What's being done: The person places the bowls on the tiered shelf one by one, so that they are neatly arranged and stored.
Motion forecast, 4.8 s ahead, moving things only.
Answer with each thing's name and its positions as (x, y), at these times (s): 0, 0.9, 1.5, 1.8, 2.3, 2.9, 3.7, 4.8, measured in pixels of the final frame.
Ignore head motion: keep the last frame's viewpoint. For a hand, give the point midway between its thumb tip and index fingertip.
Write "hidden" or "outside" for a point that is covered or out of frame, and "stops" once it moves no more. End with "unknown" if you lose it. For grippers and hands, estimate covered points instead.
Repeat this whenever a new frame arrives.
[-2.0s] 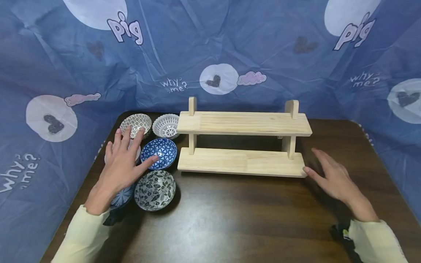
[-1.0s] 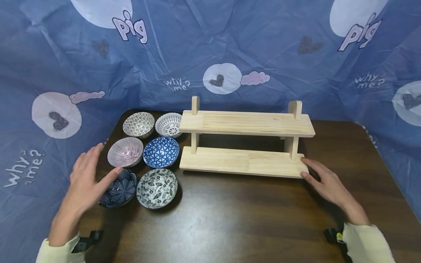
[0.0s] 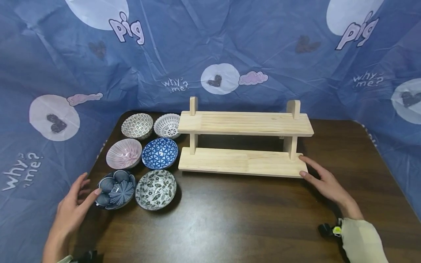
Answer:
dark blue petal-patterned bowl: (115, 190) (117, 189) (116, 189) (116, 189) (116, 189) (115, 188) (117, 178) (138, 161)
left hand: (98, 178) (108, 184) (106, 186) (106, 187) (105, 187) (102, 186) (100, 176) (118, 159)

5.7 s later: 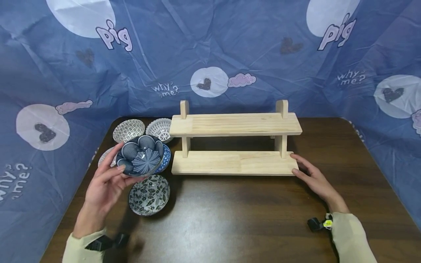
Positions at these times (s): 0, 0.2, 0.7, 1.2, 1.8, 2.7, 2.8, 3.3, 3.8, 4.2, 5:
dark blue petal-patterned bowl: (140, 156) (144, 153) (155, 148) (165, 143) (176, 136) (190, 128) (192, 127) (202, 123) (211, 120) (219, 117) (235, 115)
left hand: (126, 153) (130, 150) (142, 145) (151, 140) (162, 132) (173, 125) (176, 124) (185, 120) (195, 116) (201, 114) (217, 111)

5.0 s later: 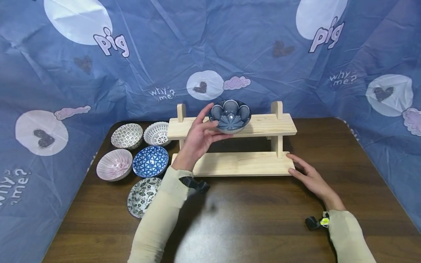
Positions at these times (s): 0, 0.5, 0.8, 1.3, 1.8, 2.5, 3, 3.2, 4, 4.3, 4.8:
dark blue petal-patterned bowl: (230, 117) (239, 117) (245, 115) (253, 115) (259, 114) (262, 114) stops
left hand: (213, 114) (222, 114) (228, 113) (235, 112) (240, 111) (244, 111) (242, 110) (240, 111) (219, 122) (214, 127) (206, 135)

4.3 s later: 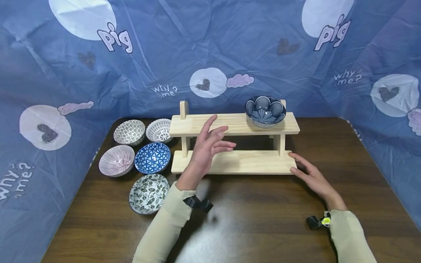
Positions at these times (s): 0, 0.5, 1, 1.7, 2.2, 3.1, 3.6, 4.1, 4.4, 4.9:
left hand: (216, 124) (209, 133) (199, 141) (181, 154) (166, 160) (139, 172) (121, 176) (117, 182) (118, 184) (132, 187)

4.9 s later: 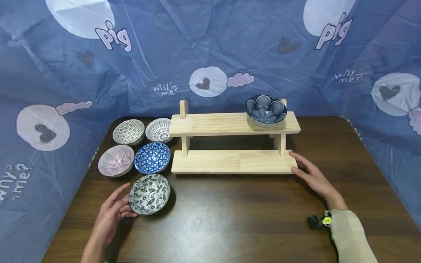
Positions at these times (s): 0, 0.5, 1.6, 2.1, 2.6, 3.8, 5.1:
white bowl with dark leaf pattern: (149, 194) (149, 194) (150, 195) (151, 195) (153, 190) (162, 173) (177, 149)
left hand: (132, 188) (138, 188) (138, 190) (138, 189) (140, 185) (147, 168) (160, 146)

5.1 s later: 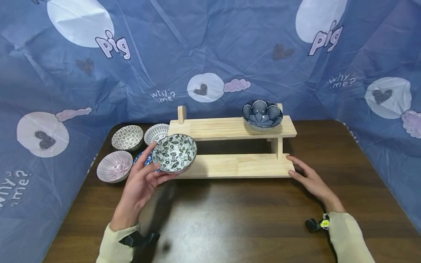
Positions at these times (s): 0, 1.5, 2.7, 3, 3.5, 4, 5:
white bowl with dark leaf pattern: (174, 154) (196, 133) (211, 120) (213, 119) (218, 118) stops
left hand: (159, 151) (180, 131) (195, 119) (197, 118) (201, 117) (203, 117) (195, 120)

